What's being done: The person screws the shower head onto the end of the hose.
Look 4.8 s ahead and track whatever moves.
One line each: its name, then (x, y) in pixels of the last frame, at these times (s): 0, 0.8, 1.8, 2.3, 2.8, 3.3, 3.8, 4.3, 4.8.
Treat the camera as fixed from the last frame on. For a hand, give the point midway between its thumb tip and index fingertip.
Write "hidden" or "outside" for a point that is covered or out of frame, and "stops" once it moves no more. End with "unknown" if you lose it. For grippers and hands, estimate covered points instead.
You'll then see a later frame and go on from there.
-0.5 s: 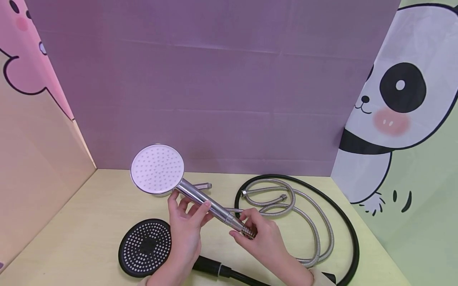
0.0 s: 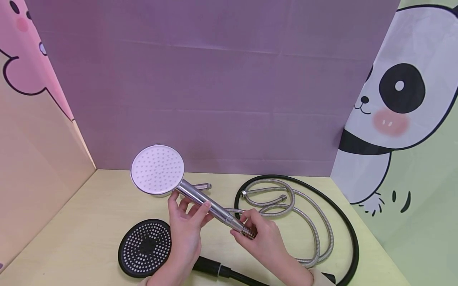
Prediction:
white-faced chrome shower head: (177, 183) (177, 183) (179, 182) (180, 181) (178, 182) (179, 185) (179, 188) (182, 185) (191, 179)
right hand: (231, 224) (230, 225) (229, 224) (230, 223) (232, 221) (224, 217) (220, 214) (224, 209) (229, 203)

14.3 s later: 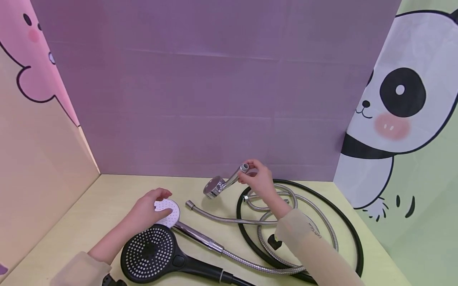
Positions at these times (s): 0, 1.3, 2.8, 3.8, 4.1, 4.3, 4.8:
small chrome shower head: (224, 185) (214, 177) (195, 173) (185, 178) (176, 177) (171, 177) (168, 179)
silver metal hose: (258, 222) (258, 222) (258, 222) (258, 222) (258, 222) (258, 222) (287, 216)
left hand: (167, 200) (210, 196) (206, 186) (195, 189) (187, 188) (183, 189) (180, 190)
right hand: (234, 169) (237, 171) (224, 201) (214, 211) (212, 211) (211, 211) (219, 217)

